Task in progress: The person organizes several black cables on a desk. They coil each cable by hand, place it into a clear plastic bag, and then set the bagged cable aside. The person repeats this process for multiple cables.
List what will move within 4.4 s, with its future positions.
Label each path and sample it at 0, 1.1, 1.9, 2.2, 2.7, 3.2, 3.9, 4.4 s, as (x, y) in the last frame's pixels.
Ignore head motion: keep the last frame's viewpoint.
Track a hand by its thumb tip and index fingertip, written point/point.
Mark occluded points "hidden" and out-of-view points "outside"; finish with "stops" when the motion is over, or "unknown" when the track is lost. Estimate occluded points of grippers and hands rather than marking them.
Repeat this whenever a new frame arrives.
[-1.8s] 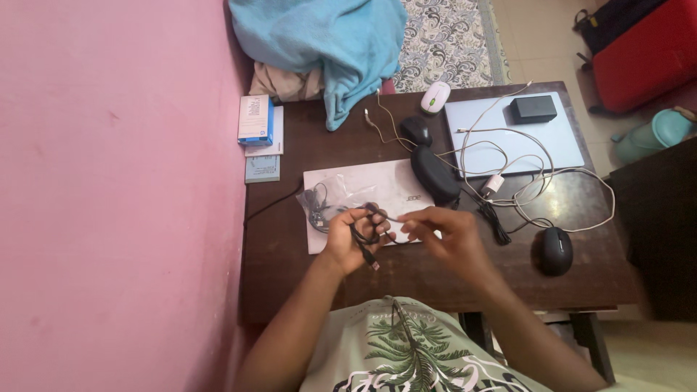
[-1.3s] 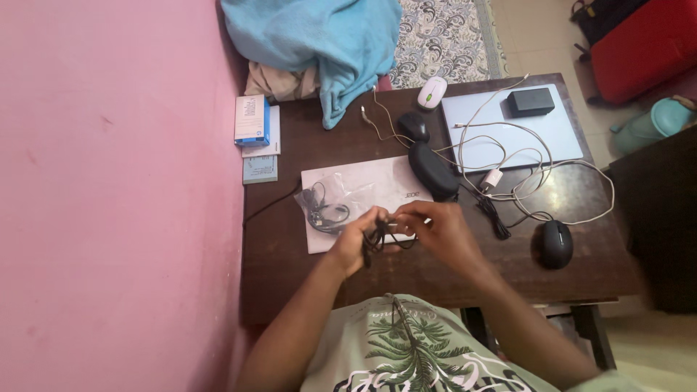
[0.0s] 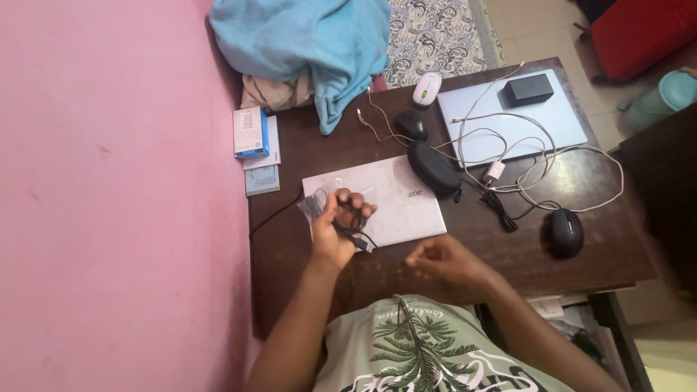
black USB cable: (354, 229) (397, 264) (389, 241) (396, 227) (395, 241) (397, 235) stops
left hand: (329, 193)/(343, 201) (417, 277)/(423, 281) (394, 250)/(411, 238) (393, 226)/(395, 218) (394, 241)/(397, 239) (391, 239)/(391, 236) (386, 236)/(390, 236) (382, 248)/(394, 218)
right hand: (411, 263)/(413, 266) (412, 190)/(410, 196) (401, 238)/(398, 230) (407, 229)/(409, 224) (427, 210)/(422, 202) (395, 240)/(398, 232) (399, 238)/(400, 231) (420, 212)/(418, 211)

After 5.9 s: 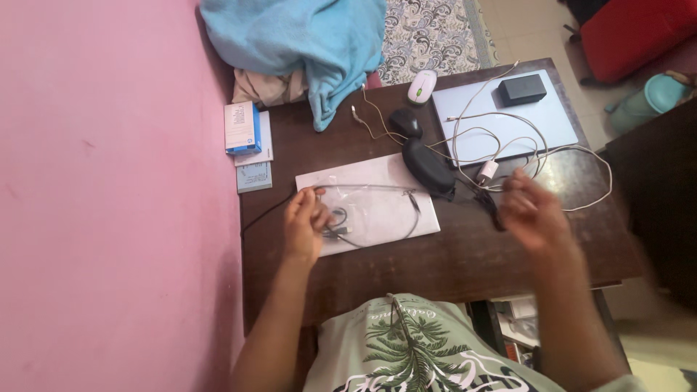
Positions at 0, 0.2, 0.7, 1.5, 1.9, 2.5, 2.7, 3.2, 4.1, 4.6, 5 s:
black USB cable: (376, 188) (446, 205) (498, 182) (379, 184) (386, 179) (359, 173) (380, 162) (424, 178) (446, 210) (441, 212) (433, 224)
left hand: (311, 189)/(323, 191) (334, 217)/(336, 219) (296, 202)/(294, 217) (268, 193)/(275, 208) (308, 209)/(317, 209) (286, 188)/(292, 189) (273, 186)/(278, 184) (272, 192)/(275, 191) (263, 196)/(263, 196) (267, 187)/(269, 183) (260, 197)/(264, 190)
right hand: (519, 172)/(517, 179) (604, 146)/(600, 151) (696, 139)/(683, 135) (599, 178)/(628, 128) (432, 216)/(433, 183) (427, 168)/(423, 163) (484, 148)/(479, 148) (600, 165)/(614, 172) outside (661, 199)/(672, 205) (609, 192)/(604, 197)

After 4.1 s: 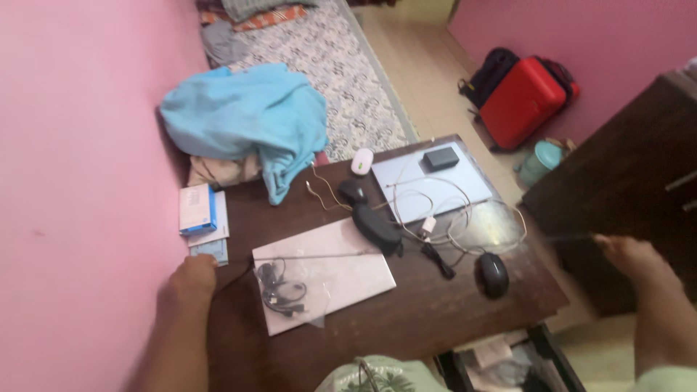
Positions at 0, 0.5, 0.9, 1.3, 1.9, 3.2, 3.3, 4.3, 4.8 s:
black USB cable: (392, 252) (389, 254) (383, 266) (373, 255) (323, 224) (342, 268) (342, 270) (328, 276) (317, 316)
left hand: (213, 261)/(212, 261) (217, 252)/(219, 247) (210, 262)/(213, 255) (232, 248)/(232, 246) (299, 237)/(311, 234) (333, 263)/(342, 263) (340, 271)/(347, 271) (306, 263)/(320, 267) (319, 275)/(315, 287)
right hand: (595, 240)/(601, 234) (556, 219)/(566, 223) (519, 218)/(518, 223) (466, 219)/(481, 211) (334, 228)/(325, 223) (338, 261)/(339, 251) (336, 262)/(339, 253) (335, 282)/(332, 274) (337, 344)/(332, 337)

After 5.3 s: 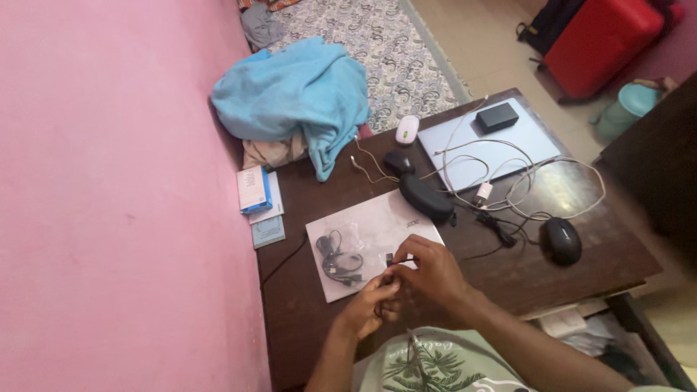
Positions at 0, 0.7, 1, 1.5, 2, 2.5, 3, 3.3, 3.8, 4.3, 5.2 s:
black USB cable: (390, 281) (361, 273) (345, 265) (334, 254) (356, 278) (357, 281) (348, 267) (335, 258) (358, 268) (338, 263) (367, 271)
left hand: (396, 285)/(399, 279) (360, 262)/(369, 251) (346, 266)/(342, 246) (336, 248)/(327, 240) (351, 246)/(376, 264) (361, 269)/(370, 261) (339, 247)/(347, 246) (339, 238)/(347, 252) (373, 273)/(383, 268) (335, 257)/(335, 242) (389, 294)/(382, 279)
right hand: (395, 269)/(400, 262) (376, 256)/(377, 250) (363, 261)/(362, 256) (360, 280)/(354, 269) (352, 287)/(354, 281) (367, 257)/(370, 253) (365, 272)/(361, 263) (361, 317)/(350, 306) (359, 247)/(367, 237) (371, 277)/(363, 272) (358, 217)/(344, 224)

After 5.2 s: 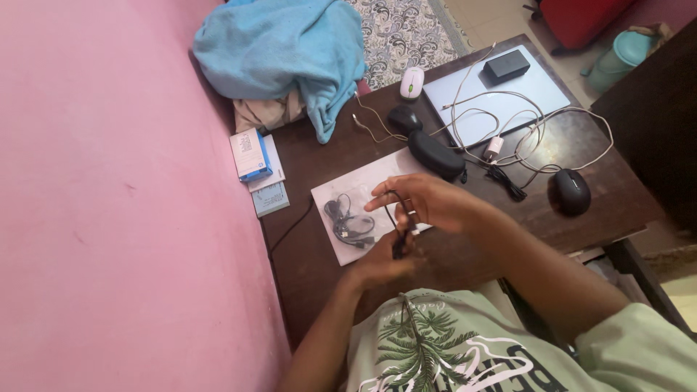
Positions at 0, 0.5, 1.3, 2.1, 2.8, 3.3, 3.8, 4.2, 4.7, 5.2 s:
black USB cable: (399, 240) (388, 247) (379, 246) (384, 240) (382, 236) (370, 226) (378, 239) (391, 250) (394, 242) (391, 229)
left hand: (419, 260)/(411, 247) (389, 262)/(396, 241) (380, 255)/(393, 223) (372, 223)/(387, 221) (367, 219)/(383, 216) (361, 215)/(373, 211) (382, 222)/(394, 233) (368, 211)/(413, 249) (396, 234)/(408, 233) (379, 228)/(383, 207)
right hand: (390, 185)/(374, 193) (409, 188)/(403, 190) (413, 186)/(414, 185) (403, 232)/(404, 223) (398, 229)/(388, 235) (391, 253)/(379, 243) (373, 227)/(373, 231) (372, 217)/(370, 219) (384, 224)/(388, 211) (405, 212)/(406, 213)

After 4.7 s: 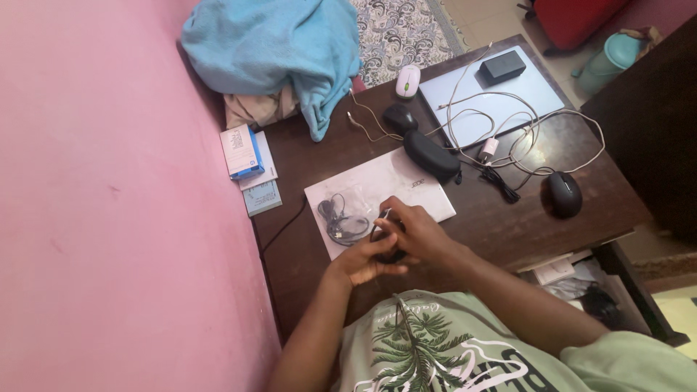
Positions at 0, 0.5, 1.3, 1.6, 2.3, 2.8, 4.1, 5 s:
black USB cable: (387, 242) (384, 228) (371, 221) (377, 224) (378, 224) (387, 228) (412, 218) (381, 211)
left hand: (388, 233)/(401, 233) (371, 227)/(376, 206) (368, 218)/(369, 200) (374, 223)/(375, 207) (372, 220)/(371, 207) (383, 220)/(383, 211) (387, 216)/(379, 213) (366, 225)/(363, 224)
right hand: (377, 224)/(381, 210) (398, 211)/(399, 213) (383, 232)/(387, 197) (391, 222)/(388, 218) (392, 224)/(393, 212) (385, 213)/(374, 198) (426, 214)/(423, 212) (393, 207)/(391, 208)

